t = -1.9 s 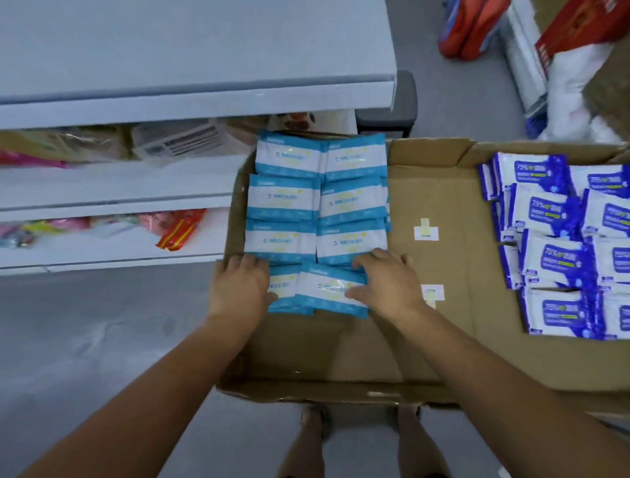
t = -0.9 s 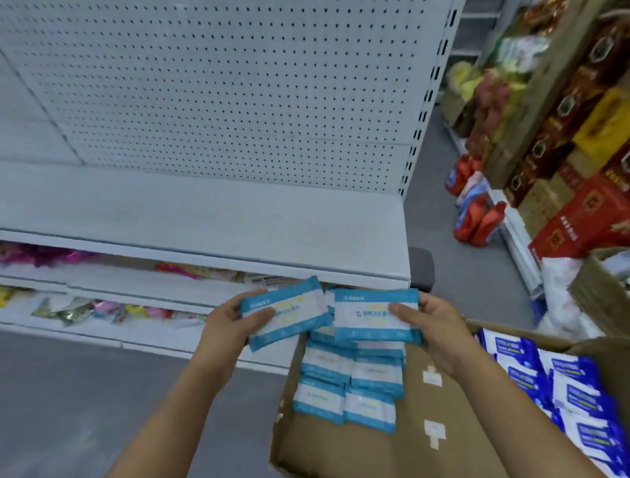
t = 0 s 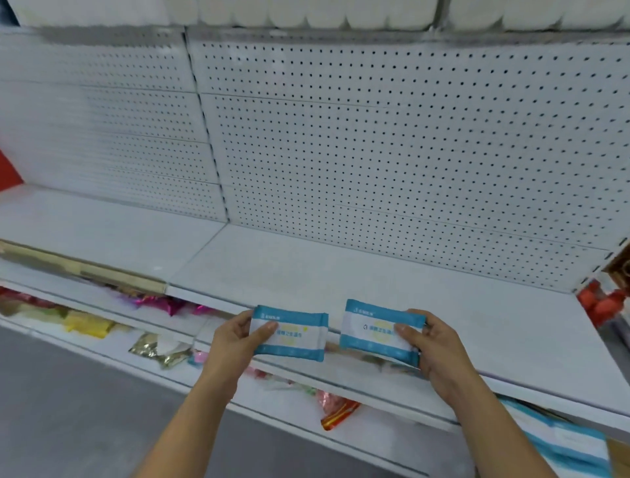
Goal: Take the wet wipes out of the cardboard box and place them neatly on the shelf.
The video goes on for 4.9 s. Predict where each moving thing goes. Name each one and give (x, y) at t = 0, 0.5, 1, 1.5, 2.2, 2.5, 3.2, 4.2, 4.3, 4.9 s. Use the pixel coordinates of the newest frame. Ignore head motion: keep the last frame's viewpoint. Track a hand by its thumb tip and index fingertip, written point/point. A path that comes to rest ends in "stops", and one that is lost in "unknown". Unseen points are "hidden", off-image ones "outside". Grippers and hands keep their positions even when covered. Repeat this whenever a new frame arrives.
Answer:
teal and white wet wipes pack: (382, 332) (341, 267) (317, 239) (314, 235) (314, 233) (314, 233) (314, 233) hidden hidden hidden
teal and white wet wipes pack: (289, 333) (284, 261) (279, 237) (267, 239) (287, 242) (302, 240) (311, 234) stops
left hand: (274, 324)/(271, 317) (272, 254)/(270, 250) (271, 228)/(271, 225) (259, 232)/(261, 228) (279, 234)/(279, 230) (293, 232)/(292, 226) (300, 230)/(293, 223) (316, 248)/(321, 240) (324, 262)/(331, 252) outside
right hand: (396, 328)/(400, 317) (347, 259)/(351, 252) (320, 232)/(323, 225) (317, 228)/(322, 223) (312, 224)/(311, 228) (308, 239)/(313, 232) (318, 233)/(327, 227) (329, 254)/(346, 249) (340, 270)/(358, 265) outside

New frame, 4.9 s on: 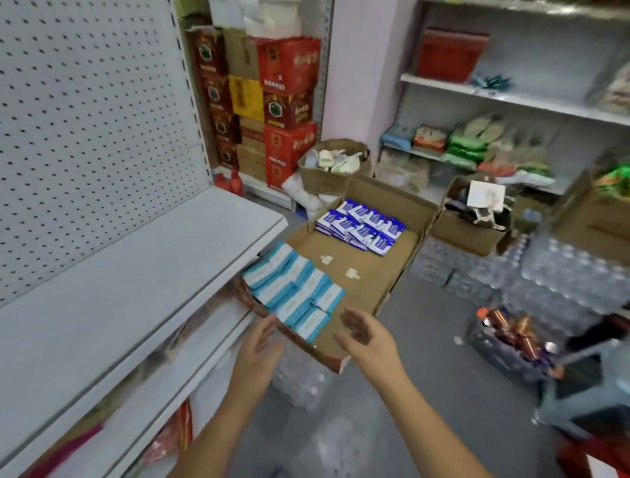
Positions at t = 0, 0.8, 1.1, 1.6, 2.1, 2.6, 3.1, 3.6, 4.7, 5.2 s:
teal and white wet wipes pack: (329, 297) (329, 297) (330, 297) (332, 297) (295, 267) (184, 341) (58, 357) outside outside outside
teal and white wet wipes pack: (312, 323) (312, 323) (315, 322) (319, 312) (268, 312) outside outside outside outside outside
left hand: (285, 339)/(280, 315) (321, 314)/(312, 310) (320, 327)/(305, 316) (321, 311)/(313, 307) (270, 307)/(255, 312) outside outside outside outside outside
right hand: (335, 336)/(342, 313) (341, 292)/(340, 286) (336, 288)/(338, 282) (338, 292)/(338, 287) (302, 261)/(296, 258) (192, 336)/(183, 325) (61, 352)/(50, 336) outside outside outside

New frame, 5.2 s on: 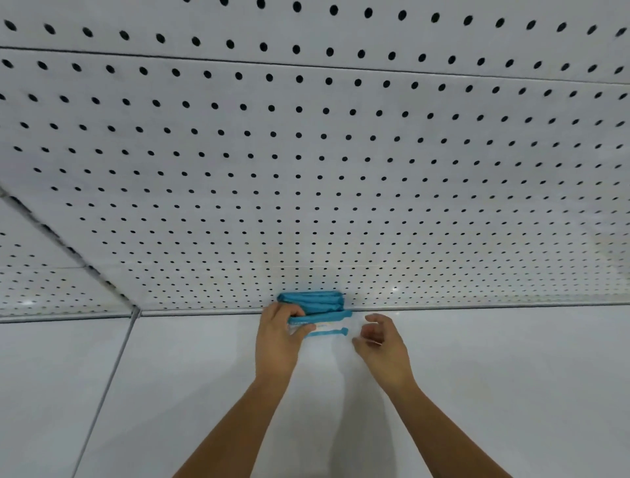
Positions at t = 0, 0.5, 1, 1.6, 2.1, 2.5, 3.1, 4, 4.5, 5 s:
teal and white wet wipes pack: (320, 323) (311, 321) (312, 322) (309, 316) stops
left hand: (313, 324)/(303, 314) (300, 329)/(280, 302) (303, 330)/(266, 303) (377, 470)/(351, 416) outside outside outside outside outside outside
right hand: (352, 338)/(365, 318) (327, 325)/(337, 299) (333, 336)/(346, 305) outside/(440, 422) outside outside outside outside outside outside

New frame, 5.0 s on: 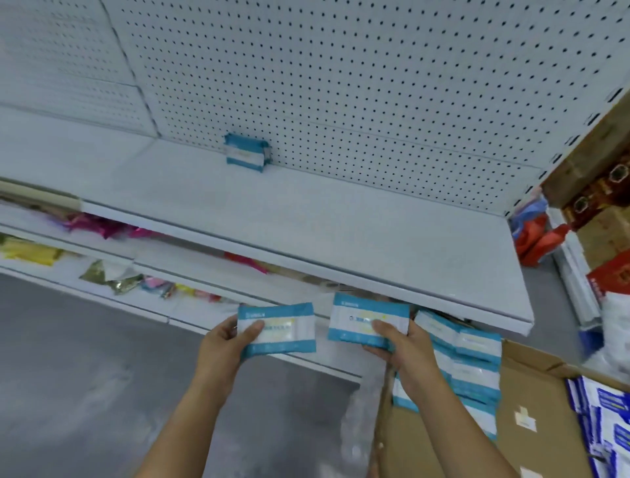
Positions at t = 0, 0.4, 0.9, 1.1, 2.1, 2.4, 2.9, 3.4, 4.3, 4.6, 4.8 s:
teal and white wet wipes pack: (369, 321) (265, 271) (243, 196) (240, 170) (239, 156) (240, 153) (240, 153) (240, 153) hidden hidden hidden
teal and white wet wipes pack: (277, 329) (175, 292) (176, 207) (180, 177) (203, 156) (225, 156) (236, 160) stops
left hand: (261, 326)/(257, 319) (157, 290)/(160, 283) (162, 204)/(162, 199) (168, 174)/(167, 169) (193, 154)/(193, 148) (217, 156)/(216, 147) (226, 158)/(216, 144) (216, 143)/(212, 133) (256, 318)/(268, 289) (338, 417)/(347, 377) (391, 464)/(398, 423)
right hand: (374, 326)/(376, 316) (266, 273)/(273, 265) (242, 195)/(249, 189) (238, 171)/(245, 164) (237, 154)/(256, 148) (254, 169)/(267, 159) (238, 167)/(259, 155) (244, 163)/(264, 150) (275, 335)/(306, 315) (364, 459)/(399, 430) outside

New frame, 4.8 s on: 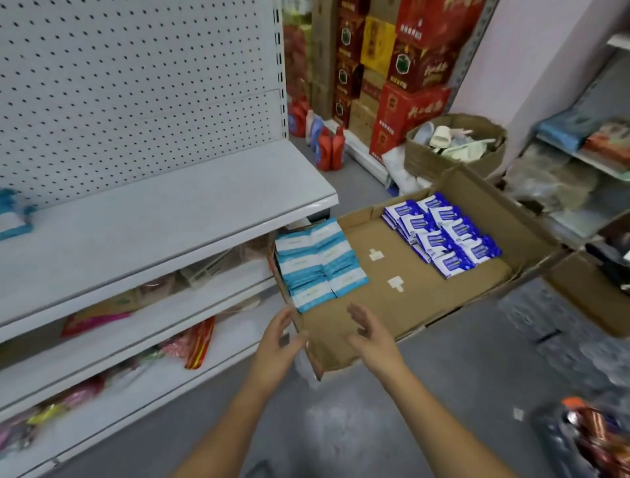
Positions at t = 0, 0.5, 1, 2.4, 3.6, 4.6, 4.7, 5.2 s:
teal and white wet wipes pack: (348, 281) (348, 281) (349, 279) (248, 253) outside outside stops
teal and white wet wipes pack: (313, 296) (313, 296) (313, 294) (174, 304) outside outside outside outside
left hand: (307, 332)/(297, 307) (330, 284)/(318, 282) (318, 280)/(296, 292) (161, 307)/(159, 306) outside outside outside outside
right hand: (343, 337)/(346, 306) (357, 284)/(360, 267) (352, 268)/(362, 263) (253, 242)/(250, 242) outside outside/(7, 202) (4, 229)/(8, 208) outside/(3, 206)

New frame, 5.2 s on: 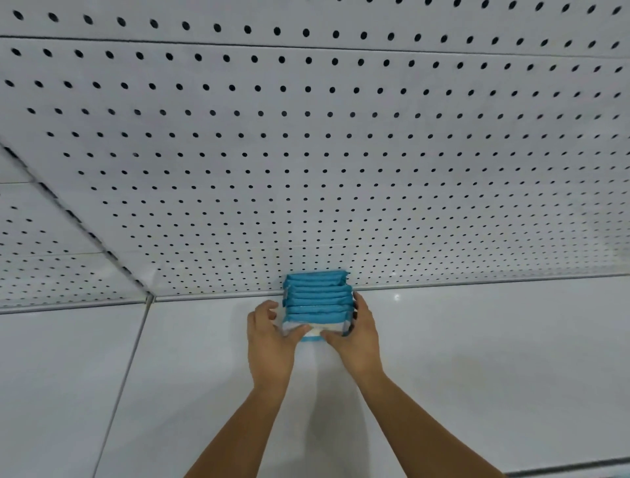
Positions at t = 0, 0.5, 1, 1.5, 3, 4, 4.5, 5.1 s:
teal and white wet wipes pack: (319, 309) (320, 308) (322, 308) (331, 318) hidden hidden hidden hidden
left hand: (307, 324)/(279, 303) (330, 333)/(285, 283) (330, 329)/(289, 286) (338, 365)/(288, 322) outside outside outside outside
right hand: (318, 333)/(342, 295) (320, 330)/(345, 280) (323, 329)/(344, 280) (359, 355)/(375, 309) outside outside outside outside

